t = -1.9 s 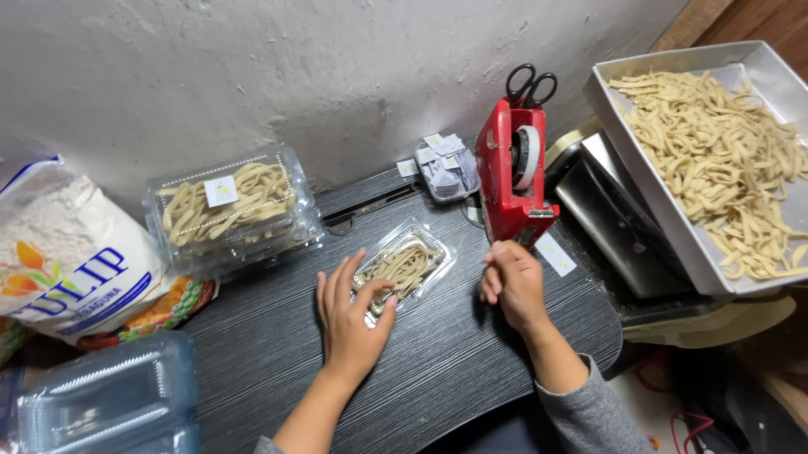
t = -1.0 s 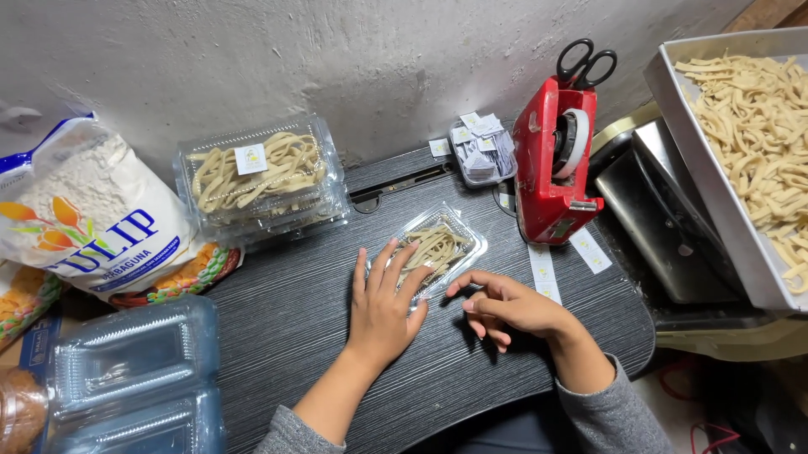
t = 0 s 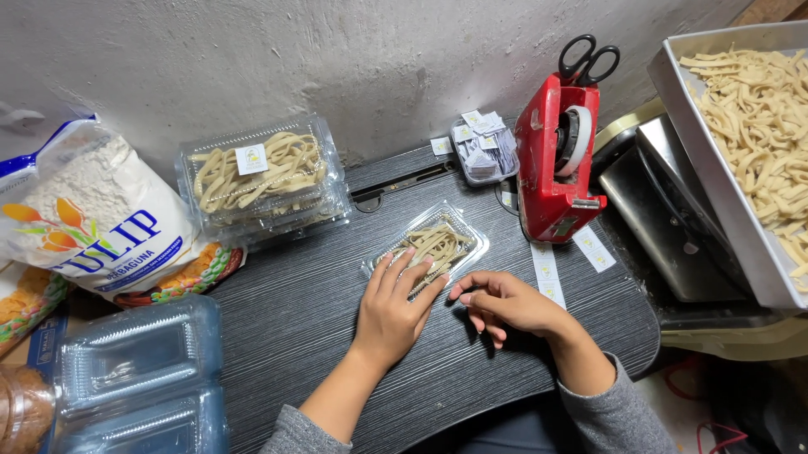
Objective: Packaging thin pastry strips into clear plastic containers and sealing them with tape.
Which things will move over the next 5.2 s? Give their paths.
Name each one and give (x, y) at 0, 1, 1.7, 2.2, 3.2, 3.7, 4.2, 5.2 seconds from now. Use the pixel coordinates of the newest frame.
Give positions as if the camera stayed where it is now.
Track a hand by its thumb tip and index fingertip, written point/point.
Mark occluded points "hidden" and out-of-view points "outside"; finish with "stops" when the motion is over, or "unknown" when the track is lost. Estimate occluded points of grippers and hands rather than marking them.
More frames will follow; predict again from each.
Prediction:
small clear plastic container of pastry strips: (428, 253) (429, 256) (430, 259) (430, 253) (430, 253) (432, 253) (421, 240) (422, 212)
left hand: (435, 291)/(443, 278) (433, 290)/(446, 285) (435, 302)/(458, 284) (431, 305)/(454, 281) (431, 305)/(455, 280) (429, 305)/(455, 280) (376, 276)/(410, 263) (458, 259)/(476, 210)
right hand: (463, 300)/(451, 300) (451, 284)/(444, 286) (449, 298)/(450, 316) (619, 188)/(583, 201) (583, 216)/(587, 229) (586, 210)/(587, 224) (613, 235)/(590, 237) (501, 265)/(484, 250)

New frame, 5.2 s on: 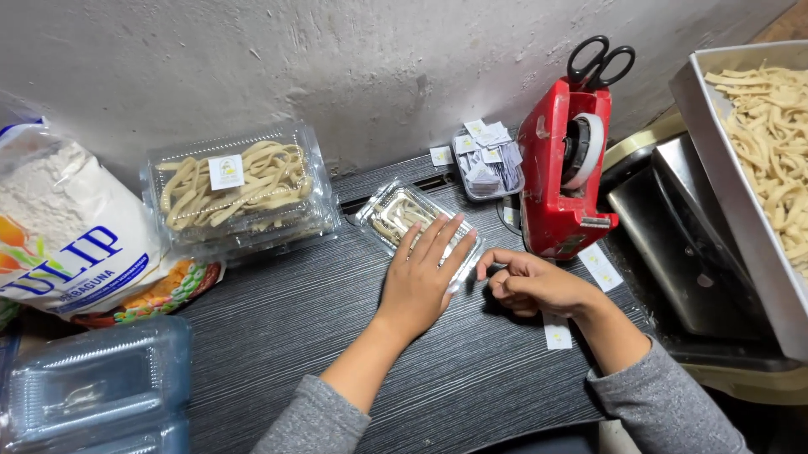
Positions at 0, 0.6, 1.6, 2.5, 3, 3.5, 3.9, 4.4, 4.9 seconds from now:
small clear plastic container of pastry strips: (417, 232) (417, 232) (420, 235) (424, 236) (422, 234) (423, 234) (424, 235) (421, 237) (426, 252)
left hand: (453, 283)/(475, 234) (458, 275)/(474, 237) (461, 272)/(467, 272) (470, 279)/(472, 277) (467, 279)/(469, 279) (467, 279)/(472, 279) (469, 278)/(474, 278) (477, 292)/(476, 275) (464, 272)/(446, 252)
right hand: (499, 295)/(482, 277) (492, 281)/(475, 279) (487, 280)/(481, 286) (478, 287)/(478, 294) (472, 275)/(470, 276) (472, 272)/(469, 269) (473, 269)/(472, 273) (480, 269)/(472, 283) (492, 257)/(494, 268)

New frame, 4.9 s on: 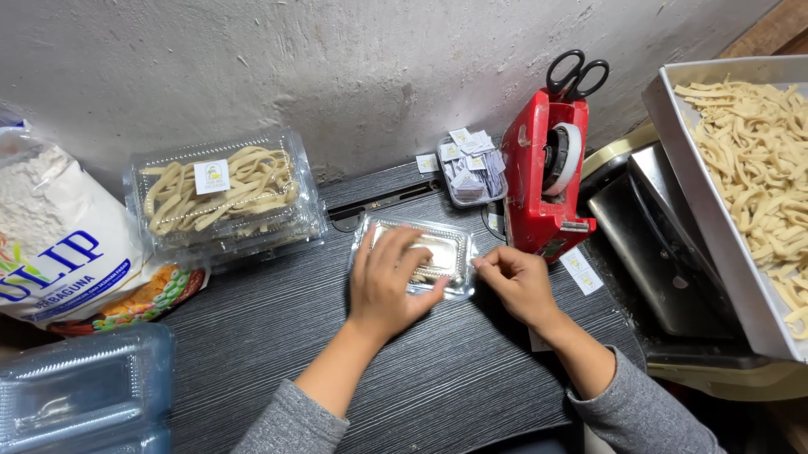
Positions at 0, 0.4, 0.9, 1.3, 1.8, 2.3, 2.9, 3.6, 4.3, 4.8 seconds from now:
small clear plastic container of pastry strips: (413, 256) (412, 243) (420, 261) (421, 262) (420, 261) (422, 259) (416, 240) stops
left hand: (449, 276)/(432, 256) (421, 262)/(392, 219) (402, 246)/(384, 229) (400, 243)/(384, 230) (398, 239)/(385, 228) (409, 247)/(395, 224) (436, 272)/(434, 236) (420, 287)/(440, 261) (425, 300)/(444, 259) (438, 290)/(446, 258)
right hand: (477, 261)/(479, 272) (594, 212)/(571, 218) (574, 215)/(580, 217) (589, 235)/(589, 246) (577, 238)/(585, 261) (578, 240)/(584, 262) (474, 323)/(472, 290) (467, 328)/(437, 309) (469, 324)/(439, 310) (471, 320)/(441, 312)

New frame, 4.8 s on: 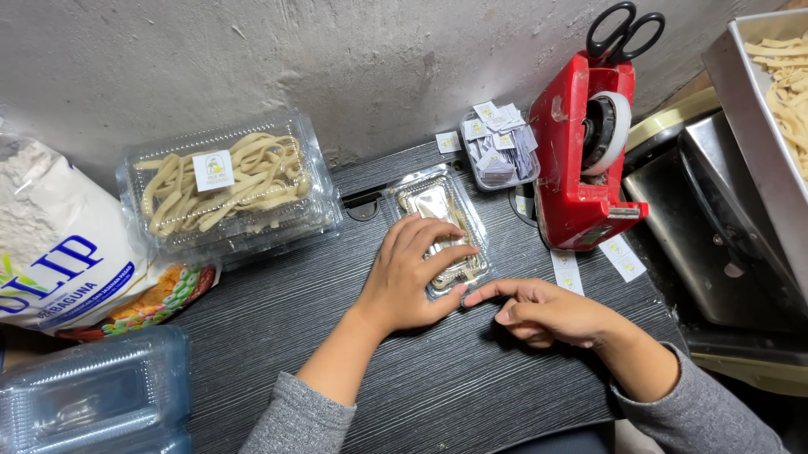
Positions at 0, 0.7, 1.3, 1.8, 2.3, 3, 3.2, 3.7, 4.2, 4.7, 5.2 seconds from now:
small clear plastic container of pastry strips: (437, 231) (439, 232) (444, 233) (431, 239) (436, 238) (437, 243) (439, 242) (439, 240) (428, 251) (424, 256) (426, 257)
left hand: (466, 288)/(475, 253) (458, 292)/(473, 252) (458, 289)/(473, 251) (456, 292)/(471, 252) (473, 290)/(473, 248) (465, 285)/(470, 244) (462, 301)/(479, 248) (471, 284)/(483, 275) (473, 289)/(481, 286) stops
right hand: (503, 319)/(468, 309) (506, 320)/(472, 306) (504, 303)/(489, 306) (503, 311)/(474, 302) (501, 306)/(470, 299) (499, 302)/(470, 293) (500, 296)/(474, 287) (486, 289)/(480, 279) (481, 276)/(482, 275) (481, 279)/(485, 278) (481, 271)/(482, 284)

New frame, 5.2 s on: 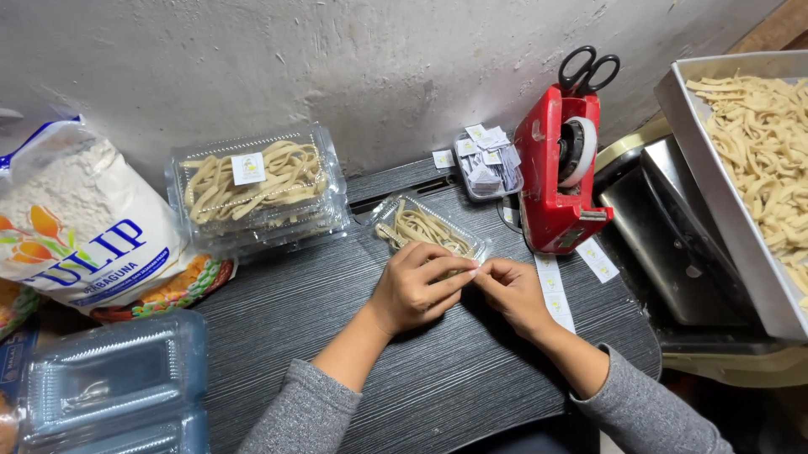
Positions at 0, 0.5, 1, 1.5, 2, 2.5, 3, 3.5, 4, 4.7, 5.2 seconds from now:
small clear plastic container of pastry strips: (427, 238) (433, 234) (427, 246) (438, 251) (459, 269) (483, 252) stops
small white label with yellow logo: hidden hidden hidden hidden hidden (481, 140) (527, 202) (513, 215) (510, 223) (558, 230) (585, 220)
small white label with yellow logo: hidden hidden hidden hidden hidden hidden hidden (621, 167) (621, 167) (621, 167) (550, 216)
left hand: (466, 281)/(473, 276) (469, 302)/(460, 288) (469, 293)/(457, 240) (428, 310)/(440, 293) (467, 216)/(466, 191) (485, 190)/(484, 173) (536, 214)/(526, 210) (524, 200)/(525, 191) (514, 189)/(520, 200) (478, 255)/(485, 237) (502, 240)/(487, 226)
right hand: (473, 271)/(474, 282) (473, 267)/(473, 276) (480, 259)/(488, 283) (531, 224)/(504, 227) (497, 234)/(474, 241) (513, 223)/(485, 232) (529, 216)/(504, 204) (518, 218)/(498, 222) (516, 225)/(500, 236) (564, 230)/(573, 254) (584, 218)/(586, 221)

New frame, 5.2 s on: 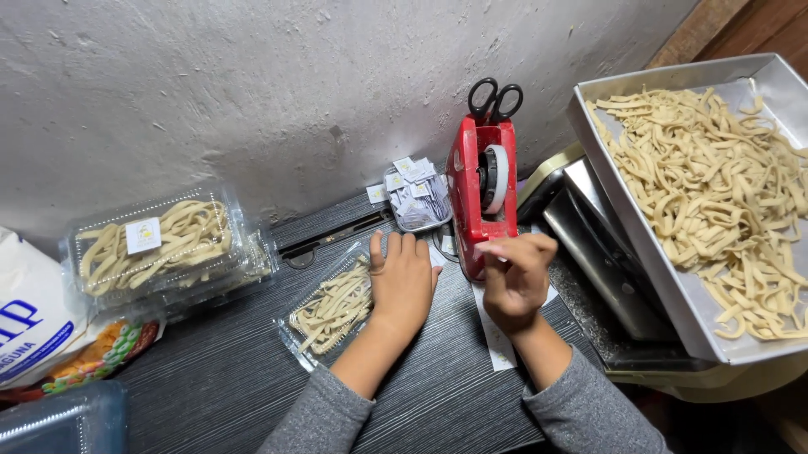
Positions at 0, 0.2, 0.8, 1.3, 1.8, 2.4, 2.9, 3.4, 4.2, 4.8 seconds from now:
small white label with yellow logo: (487, 252) (518, 236) (517, 224) (517, 231) (512, 231) (503, 248) (498, 268) (510, 267) (513, 272) (516, 276)
small white label with yellow logo: (436, 256) (435, 272) (418, 218) (420, 226) (420, 226) hidden hidden hidden hidden hidden
left hand: (436, 270)/(418, 258) (432, 274)/(421, 266) (420, 231)/(413, 207) (408, 238)/(401, 204) (408, 216)/(418, 189) (501, 241)/(498, 235) (491, 280)/(492, 278) (500, 277)/(506, 282) (501, 279)/(506, 286) (503, 279)/(511, 287)
right hand: (486, 250)/(488, 253) (515, 232)/(517, 231) (517, 223)/(518, 220) (511, 230)/(508, 222) (507, 230)/(518, 214) (510, 232)/(527, 224) (542, 215)/(512, 239) (528, 246)/(529, 247) (514, 295)/(517, 295) (513, 295)/(515, 293)

